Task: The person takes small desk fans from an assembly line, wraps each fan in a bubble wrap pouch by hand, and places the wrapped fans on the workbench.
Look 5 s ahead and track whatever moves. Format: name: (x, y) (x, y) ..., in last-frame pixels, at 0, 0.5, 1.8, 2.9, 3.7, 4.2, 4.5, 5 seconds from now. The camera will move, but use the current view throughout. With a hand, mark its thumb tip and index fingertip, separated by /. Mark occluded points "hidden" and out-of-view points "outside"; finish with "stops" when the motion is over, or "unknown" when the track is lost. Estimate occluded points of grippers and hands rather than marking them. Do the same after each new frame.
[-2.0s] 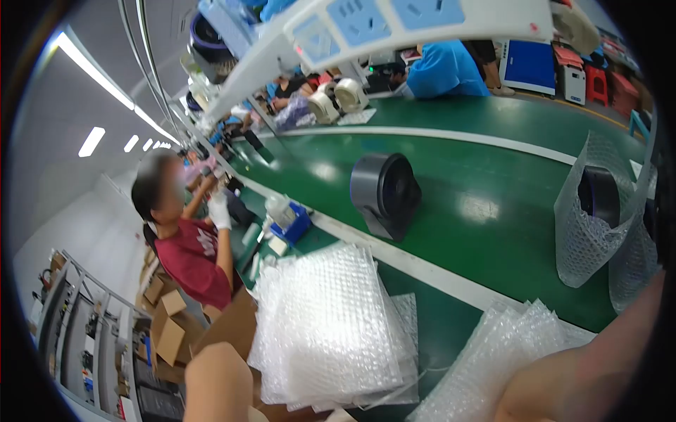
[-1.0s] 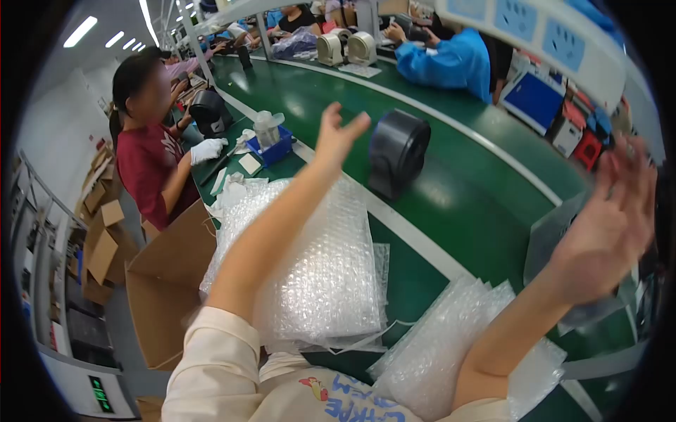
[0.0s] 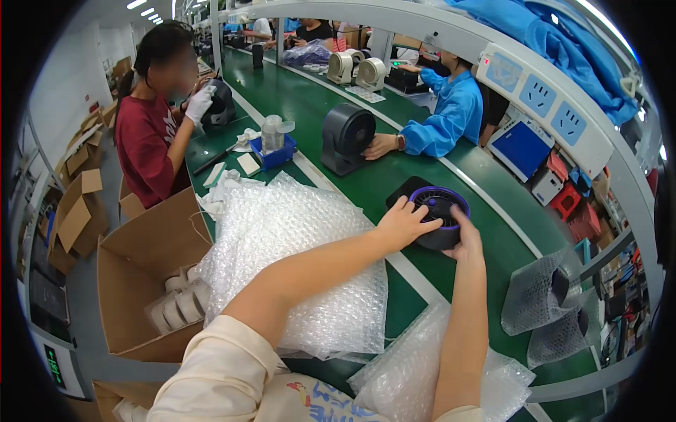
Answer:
black and purple desk fan: (431, 214) (440, 203) (401, 183) (376, 200) (362, 205) (381, 187) (370, 197) (426, 167)
bubble wrap pouch: (298, 264) (298, 264) (319, 187) (298, 178) (315, 200) (333, 158) (337, 186) (412, 163)
left hand: (411, 238)/(438, 217) (294, 322)/(322, 289) (338, 130)/(335, 136) (370, 210)/(362, 209) (360, 188)/(350, 187) (383, 260)/(383, 260) (385, 172)/(375, 165) (417, 273)/(411, 267)
right hand: (457, 205)/(447, 211) (475, 196)/(481, 196) (436, 206)/(470, 175) (419, 198)/(431, 187) (399, 208)/(419, 193) (443, 196)/(442, 194) (417, 200)/(433, 187) (470, 197)/(465, 192)

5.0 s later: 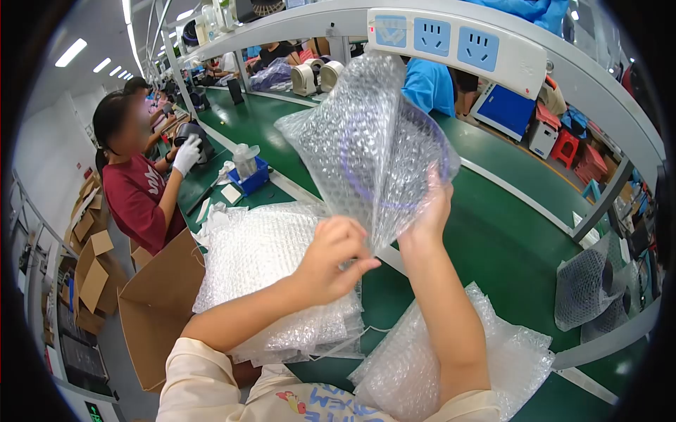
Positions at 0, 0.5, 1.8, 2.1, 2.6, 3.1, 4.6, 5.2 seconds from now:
black and purple desk fan: (386, 148) (440, 158) (567, 268) stops
black and purple desk fan: (360, 141) (360, 141) (360, 141) (348, 187) (408, 192) (413, 188) (366, 172) (275, 207)
bubble wrap pouch: (368, 148) (436, 164) (563, 273) stops
left hand: (375, 262)/(364, 256) (386, 274)/(386, 263) (318, 261)/(323, 254) (317, 261)/(320, 253) (262, 310)/(267, 289) (263, 309)/(267, 290) (298, 283)/(291, 276) (262, 223)/(276, 222)
right hand: (427, 161)/(426, 159) (447, 156)/(477, 129) (375, 189)/(381, 158) (392, 179)/(416, 159) (446, 181)/(457, 167) (434, 162)/(447, 152) (451, 129)/(446, 120) (392, 160)/(399, 128)

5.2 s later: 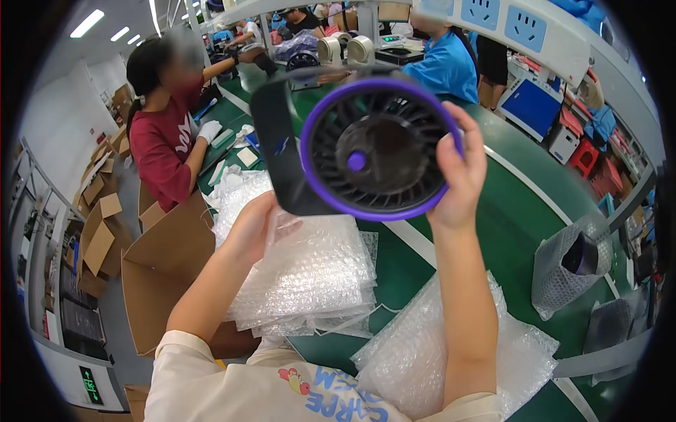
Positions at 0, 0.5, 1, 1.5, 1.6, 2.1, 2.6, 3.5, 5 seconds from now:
black and purple desk fan: (364, 146) (362, 157) (408, 132) (394, 147) (410, 147) (527, 208) (589, 253) stops
black and purple desk fan: (352, 128) (352, 128) (352, 128) (352, 128) (352, 128) (352, 128) (352, 128) (448, 187) (445, 158)
bubble wrap pouch: (285, 227) (278, 159) (345, 90) (385, 144) (401, 151) (529, 215) (586, 258) stops
left hand: (279, 192)/(294, 191) (248, 118)/(254, 119) (318, 209)/(314, 206) (387, 279)/(400, 282) (387, 290)/(398, 296) (314, 300)/(322, 278) (312, 286)/(330, 268) (416, 382)/(399, 371) (311, 266)/(316, 237)
right hand: (437, 135)/(444, 103) (363, 176)/(390, 123) (420, 144)/(443, 117) (401, 157)/(432, 135) (409, 155)/(447, 126) (540, 188)/(549, 176) (501, 133)/(516, 117) (465, 167)/(474, 156) (469, 128)/(480, 112)

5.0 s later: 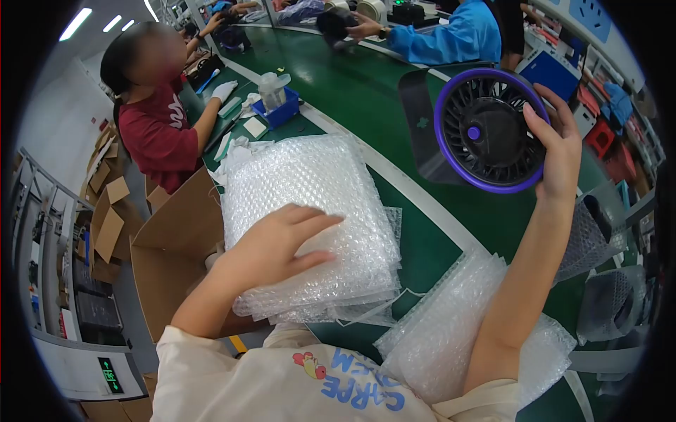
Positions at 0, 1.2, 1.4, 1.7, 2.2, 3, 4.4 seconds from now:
black and purple desk fan: (477, 130) (393, 127) (425, 123) (398, 137) (378, 149) (435, 107) (608, 238)
bubble wrap pouch: (308, 216) (268, 144) (309, 56) (274, 112) (271, 124) (417, 74) (615, 251)
left hand: (331, 262)/(336, 226) (216, 66)/(226, 67) (268, 92)/(254, 98) (215, 88)/(210, 96) (254, 74)/(227, 63) (461, 279)/(445, 287) (456, 192)/(455, 110)
right hand: (525, 104)/(533, 86) (417, 176)/(466, 90) (423, 157)/(482, 88) (386, 178)/(438, 104) (412, 147)/(450, 102) (493, 114)/(523, 92) (473, 207)/(481, 205)

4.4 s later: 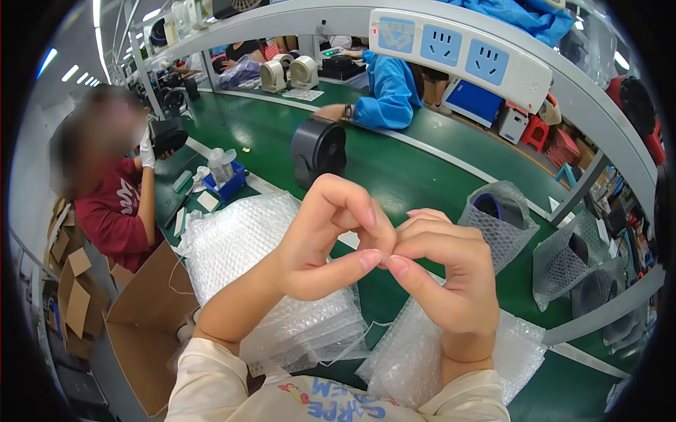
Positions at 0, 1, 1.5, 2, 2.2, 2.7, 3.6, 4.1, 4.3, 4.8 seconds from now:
left hand: (376, 260)/(364, 216) (362, 279)/(352, 264) (359, 284)/(346, 265) (352, 282)/(345, 267) (349, 283)/(344, 271) (351, 281)/(346, 273) (329, 283)/(319, 264) (271, 298)/(257, 287) (262, 303)/(246, 289) (244, 299)/(222, 285)
right hand: (390, 266)/(395, 263) (381, 290)/(381, 284) (379, 290)/(373, 292) (371, 289)/(366, 289) (369, 291)/(363, 289) (371, 290)/(366, 289) (368, 271)/(364, 258) (406, 176)/(402, 180) (400, 180)/(395, 183) (397, 181)/(392, 184)

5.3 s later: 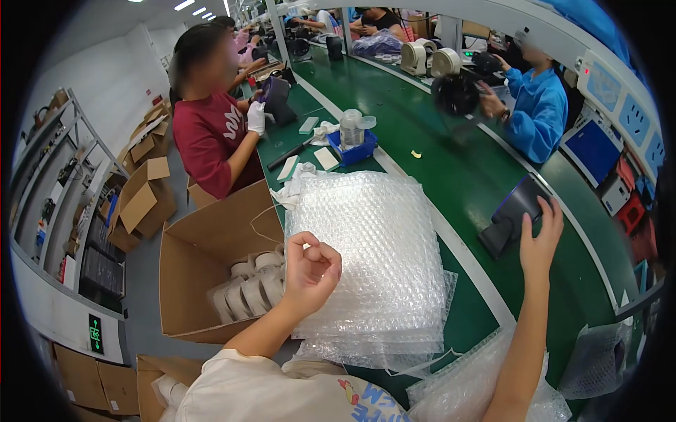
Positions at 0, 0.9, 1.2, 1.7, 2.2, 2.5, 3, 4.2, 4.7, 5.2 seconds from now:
black and purple desk fan: (517, 214) (546, 254) (524, 266) (538, 278) (571, 297) (543, 308) (529, 316) (590, 292) (607, 303) (607, 303)
black and purple desk fan: (457, 100) (457, 100) (457, 100) (457, 100) hidden hidden hidden (488, 188) (539, 200) (571, 198)
bubble wrap pouch: (367, 251) (367, 251) (367, 251) (365, 250) (389, 253) (395, 220) (446, 259) (589, 297) (608, 311) (608, 311)
left hand: (337, 267)/(316, 244) (336, 264)/(322, 243) (357, 285)/(359, 268) (421, 259)/(407, 245) (403, 203)/(414, 204) (400, 140)/(409, 145) (487, 299)/(487, 295) (487, 199)/(465, 156) (517, 235)/(540, 234) (406, 252)/(398, 236)
right hand: (530, 216)/(542, 198) (569, 240)/(574, 228) (537, 238)/(547, 211) (545, 228)/(557, 206) (557, 249)/(581, 210) (516, 261)/(558, 225) (529, 250)/(553, 220) (594, 270)/(609, 265) (568, 217)/(547, 210) (601, 225)/(591, 212)

